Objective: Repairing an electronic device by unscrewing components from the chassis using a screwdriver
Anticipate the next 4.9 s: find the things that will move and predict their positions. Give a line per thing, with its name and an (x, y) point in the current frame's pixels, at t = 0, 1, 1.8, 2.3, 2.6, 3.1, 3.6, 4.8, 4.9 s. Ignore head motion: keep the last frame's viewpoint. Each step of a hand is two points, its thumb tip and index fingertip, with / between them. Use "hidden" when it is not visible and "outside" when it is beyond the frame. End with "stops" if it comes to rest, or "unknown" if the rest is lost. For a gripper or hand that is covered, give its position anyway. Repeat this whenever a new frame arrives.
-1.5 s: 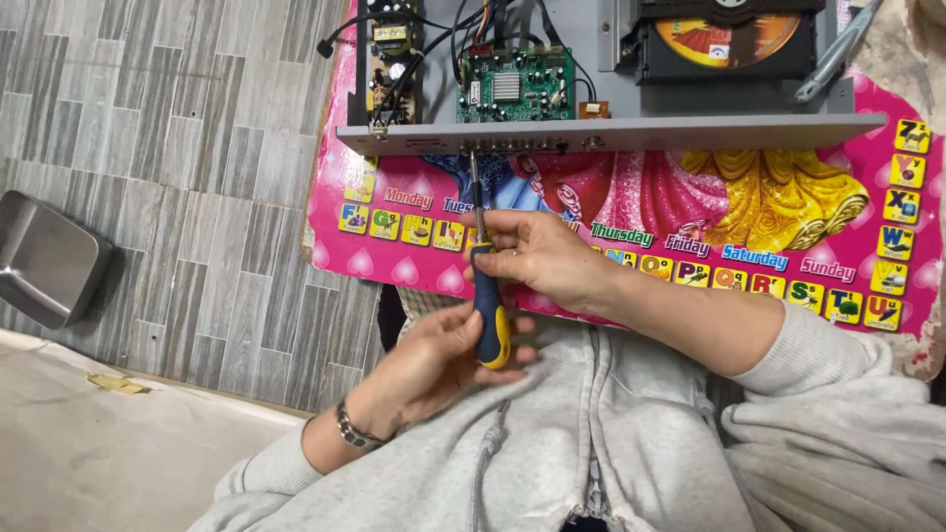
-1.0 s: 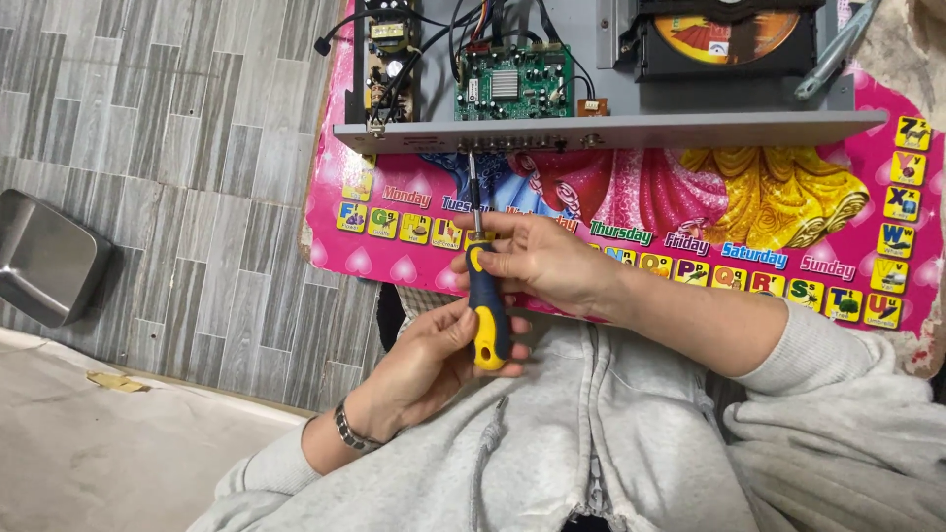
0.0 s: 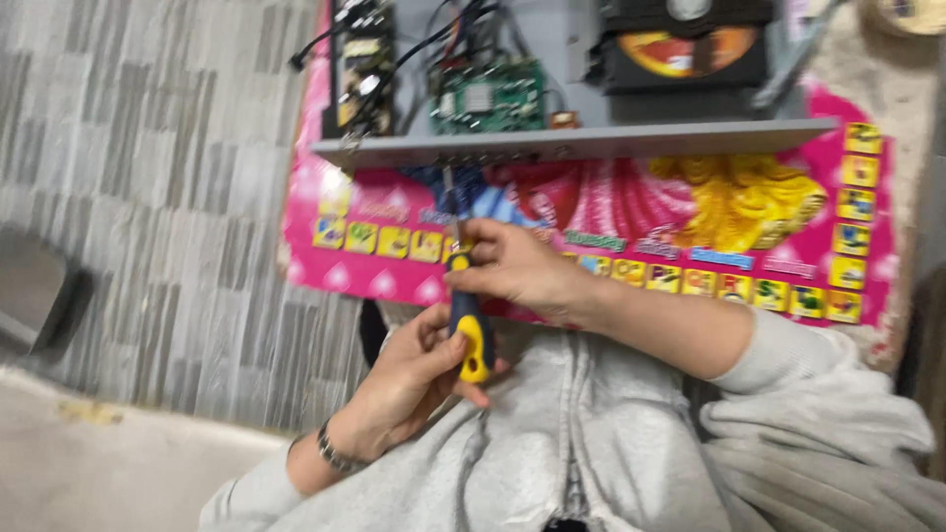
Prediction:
blue and yellow screwdriver: (463, 281) (447, 285) (419, 292) (411, 278) (414, 282) (416, 285) (415, 292) (427, 285) (428, 282)
left hand: (464, 341)/(479, 320) (410, 302)/(456, 307) (416, 312)/(408, 284) (409, 312)/(401, 278) (422, 318)/(411, 284) (421, 329)/(422, 282) (374, 301)/(403, 279) (440, 325)/(416, 272) (452, 331)/(418, 276)
right hand: (457, 282)/(449, 242) (456, 287)/(455, 253) (485, 155)/(497, 143) (505, 144)/(517, 142) (501, 154)/(516, 148) (465, 230)/(434, 219) (443, 263)/(414, 257) (462, 209)/(435, 192) (449, 252)/(414, 240)

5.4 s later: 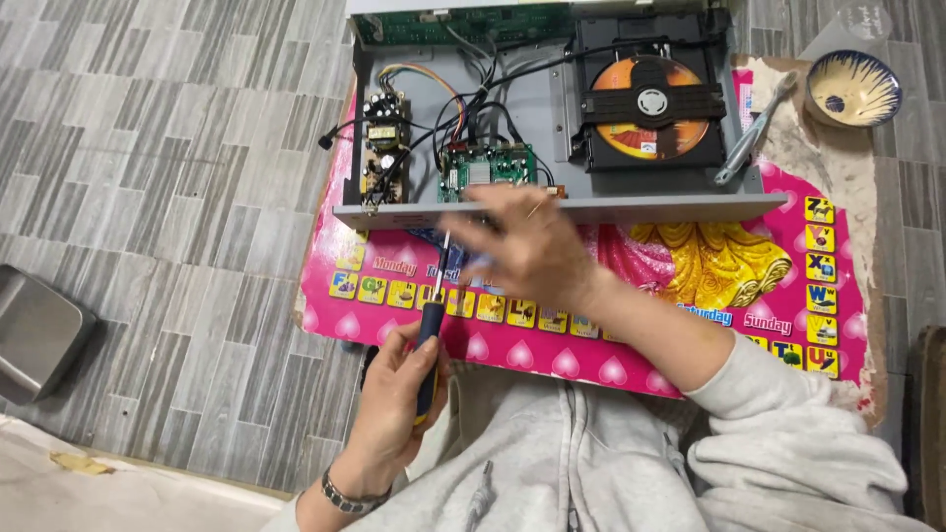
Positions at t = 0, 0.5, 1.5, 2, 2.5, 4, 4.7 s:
blue and yellow screwdriver: (433, 313) (427, 311) (436, 316) (435, 317) (433, 319) (431, 315) (401, 327)
left hand: (430, 343)/(436, 327) (432, 337)/(407, 303) (446, 350)/(439, 319) (407, 327)/(454, 328) (415, 328)/(433, 319) (415, 327)/(426, 323) (403, 357)/(388, 308)
right hand: (453, 262)/(449, 214) (477, 225)/(475, 192) (444, 291)/(431, 280) (443, 304)/(427, 280) (498, 198)/(511, 202) (501, 200)/(490, 193) (499, 197)/(491, 194)

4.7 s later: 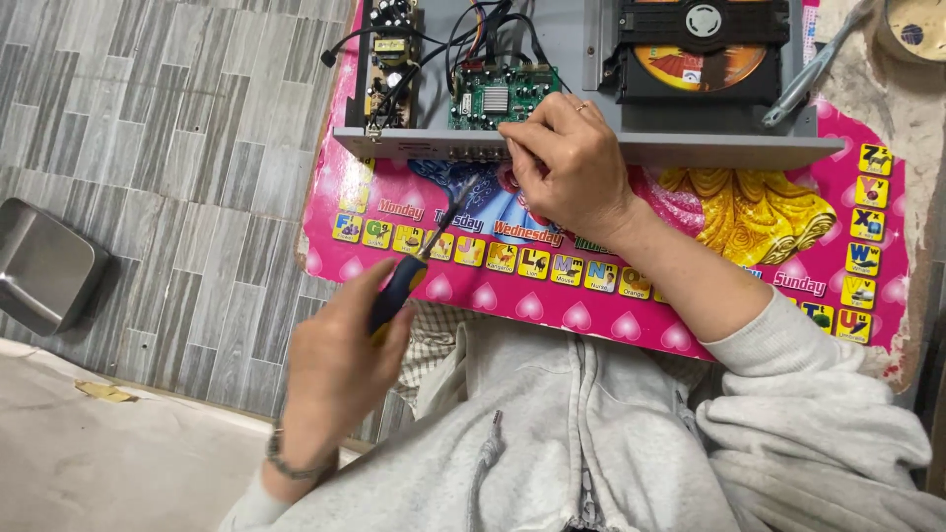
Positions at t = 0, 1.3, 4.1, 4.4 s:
blue and yellow screwdriver: (405, 276) (322, 101) (722, 97) outside
open gray DVD player chassis: (576, 52) (608, 46) (560, 77) (560, 77)
left hand: (407, 307)/(390, 256) (357, 122)/(356, 105) (402, 34)/(412, 72) outside
right hand: (515, 136)/(506, 132) (681, 168)/(699, 165) (728, 124)/(708, 78) outside

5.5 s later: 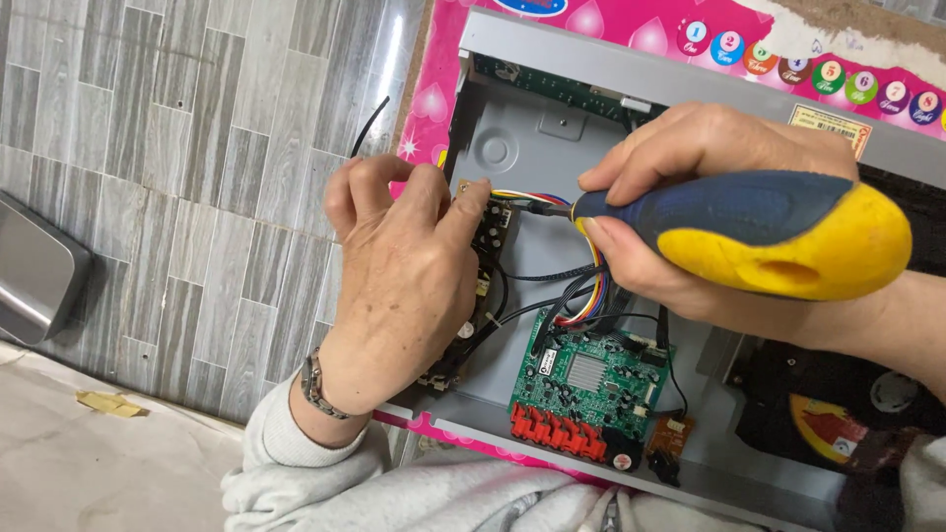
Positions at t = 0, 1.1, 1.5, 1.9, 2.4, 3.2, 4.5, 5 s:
blue and yellow screwdriver: (687, 225) (677, 231) (665, 220) (708, 217) (642, 142) (672, 98) (587, 109) (602, 115)
left hand: (458, 232)/(488, 175) (499, 190)/(508, 175) (496, 180)/(504, 178) (413, 149)/(420, 148) (448, 187)/(464, 186) (407, 157)/(416, 175) (406, 162)/(371, 134) (403, 163)/(370, 134)
right hand: (604, 236)/(635, 201) (582, 225)/(613, 192) (569, 227)/(601, 189) (589, 224)/(618, 191) (658, 97)/(627, 95) (717, 91)/(654, 68) (535, 106)/(549, 110) (535, 117)/(541, 125)

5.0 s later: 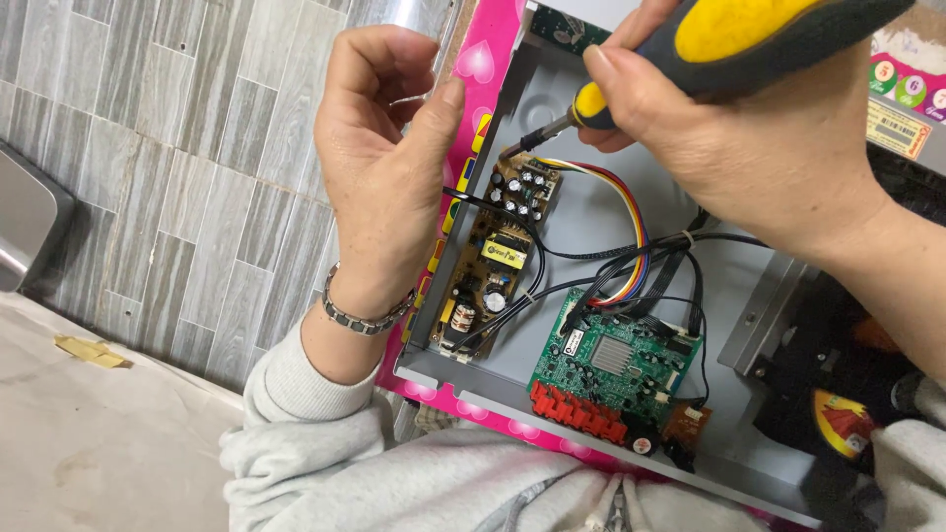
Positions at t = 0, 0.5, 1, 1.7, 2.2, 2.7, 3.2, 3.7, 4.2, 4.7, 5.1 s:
blue and yellow screwdriver: (687, 52) (691, 45) (701, 49) (536, 78) outside outside (476, 143) (405, 71) (452, 91) (536, 50) (517, 65)
left hand: (461, 92)/(431, 53) (473, 94)/(437, 59) (478, 102)/(443, 63) (662, 80)/outside outside (667, 29)/outside outside/(523, 70) outside outside (565, 108)/outside (571, 98)/outside
right hand: (612, 52)/(617, 60) (618, 52)/(623, 59) (646, 40)/(652, 46) (496, 115)/(521, 44) (532, 112)/(505, 65) (514, 105)/(524, 63) unknown

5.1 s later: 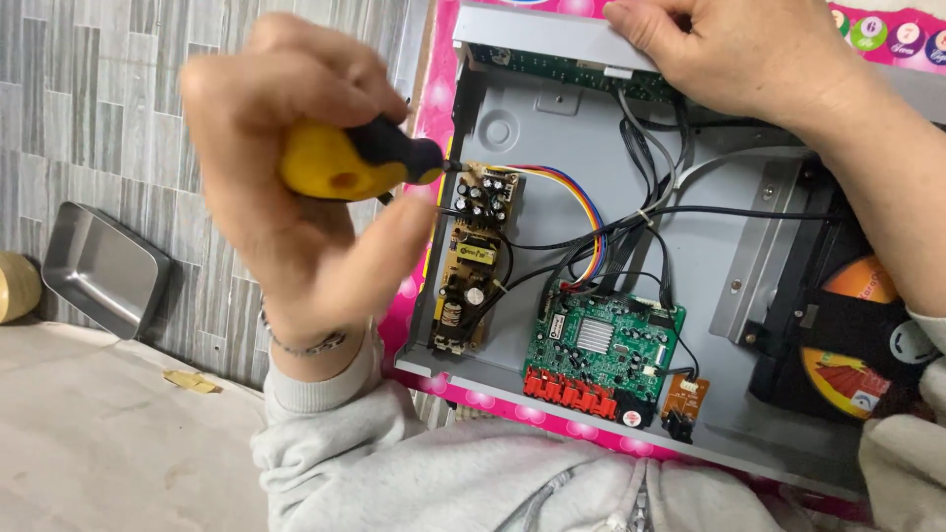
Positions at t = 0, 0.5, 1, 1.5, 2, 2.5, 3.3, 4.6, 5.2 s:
blue and yellow screwdriver: (377, 157) (419, 185) (449, 159) (499, 187) (479, 185) (526, 235) (465, 204) (458, 220) (525, 87)
left hand: (429, 171)/(370, 103) (537, 243)/outside (521, 238)/(410, 73) (563, 224)/(435, 80) (505, 235)/(311, 140) (473, 224)/(355, 195) (541, 217)/(448, 89) (566, 205)/(490, 128) (465, 148)/(474, 139)
right hand: (623, 5)/(671, 47) (451, 223)/(443, 124) (473, 197)/(418, 102) (497, 231)/(424, 149) (517, 222)/(474, 162) (469, 220)/(447, 133) (478, 242)/(435, 146) (497, 272)/(446, 160) (497, 149)/(478, 54)

